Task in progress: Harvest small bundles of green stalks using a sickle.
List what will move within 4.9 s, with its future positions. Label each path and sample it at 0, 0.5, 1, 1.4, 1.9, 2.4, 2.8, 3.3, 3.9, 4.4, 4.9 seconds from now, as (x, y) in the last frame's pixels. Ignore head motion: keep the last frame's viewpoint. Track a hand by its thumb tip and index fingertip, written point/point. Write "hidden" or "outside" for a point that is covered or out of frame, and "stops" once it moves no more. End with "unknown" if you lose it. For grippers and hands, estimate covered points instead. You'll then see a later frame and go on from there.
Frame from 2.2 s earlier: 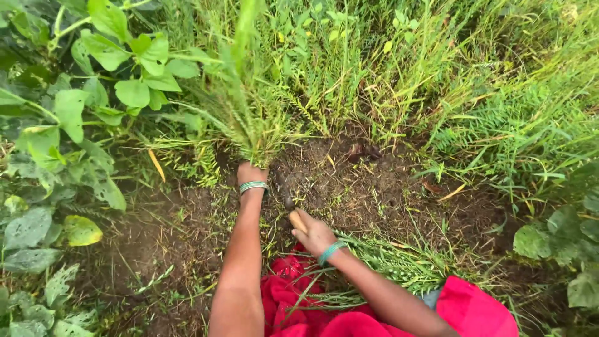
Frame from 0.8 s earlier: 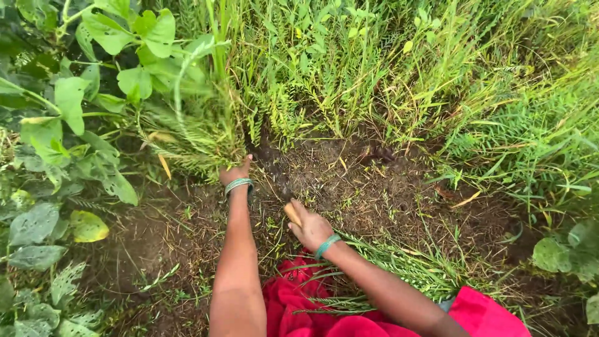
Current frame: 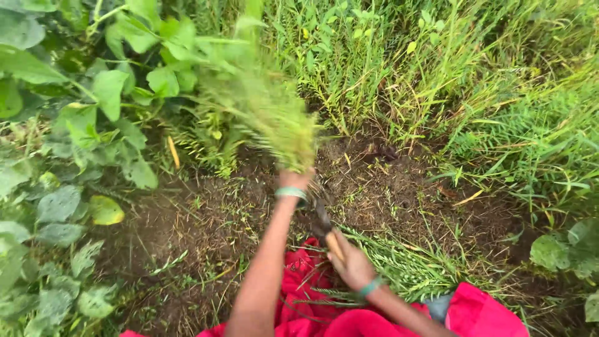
sickle with wooden handle: (322, 217) (273, 193) (255, 187) (295, 212) (255, 210) (420, 194) (569, 229) outside (460, 236) (497, 170) (453, 205)
small bundle of green stalks: (273, 117) (170, 166) (217, 127) (246, 125) (208, 144) (306, 131) (441, 232) (460, 237) hidden hidden hidden
pile of cut green stalks: (407, 267) (407, 267) (407, 267) (407, 267) (407, 267) (407, 267) (407, 267) (407, 267) (417, 246) (424, 216) (411, 223)
left hand: (311, 167)/(300, 160) (221, 178)/(210, 187) (236, 174)/(227, 173) (254, 178)/(243, 176) (231, 181)/(222, 183) (323, 186)/(307, 186) (385, 213)/(381, 214) (416, 264)/(424, 214) (380, 241)/(394, 230) (380, 205)/(396, 161) (376, 251)/(397, 212)
right hand: (329, 257)/(336, 228) (284, 231)/(289, 205) (265, 222)/(267, 196) (320, 259)/(319, 233) (265, 240)/(268, 213) (422, 257)/(431, 235) (534, 303)/(553, 281) (548, 318)/(563, 310) (436, 298)/(440, 285) (471, 256)/(463, 224) (475, 250)/(475, 241)

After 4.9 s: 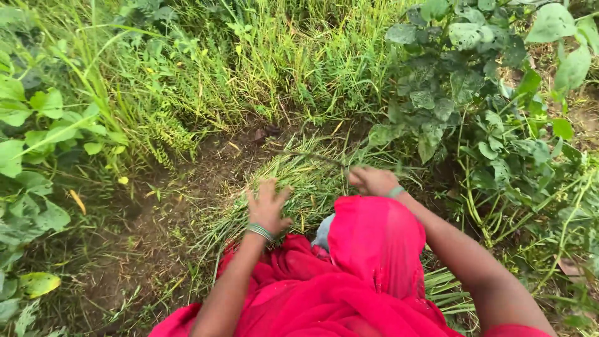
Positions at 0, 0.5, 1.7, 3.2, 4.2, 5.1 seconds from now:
sickle with wooden handle: (323, 160) (335, 178) (311, 165) (195, 143) (194, 169) (222, 185)
pile of cut green stalks: (299, 187) (287, 196) (219, 213) stops
broad-leaved bean vine: (23, 122) (23, 122) (23, 122) (23, 122) outside outside
left hand: (291, 224)/(289, 185) (291, 222)/(299, 216) (191, 250)/(190, 233) (127, 216)/(122, 203) outside (155, 245)/(156, 248)
right hand: (351, 184)/(351, 177) (374, 201)/(368, 187) (336, 186)/(329, 167) (232, 169)/(231, 158) (218, 195)/(217, 182) (261, 192)/(253, 185)

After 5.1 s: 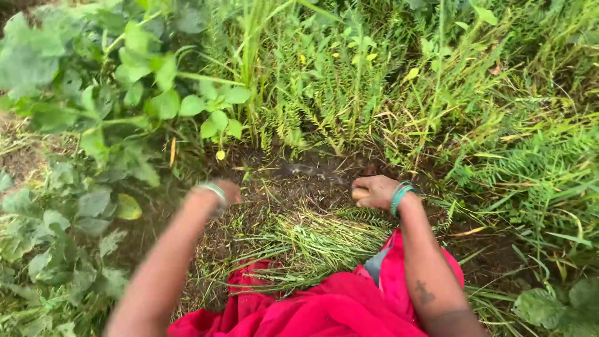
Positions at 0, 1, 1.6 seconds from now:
sickle with wooden handle: (323, 176) (335, 156) (362, 145)
left hand: (239, 199)/(239, 200) (260, 168)/(254, 141) (296, 194)/(304, 190)
right hand: (358, 207)/(353, 192) (360, 190)/(360, 181) (374, 178)/(380, 173)

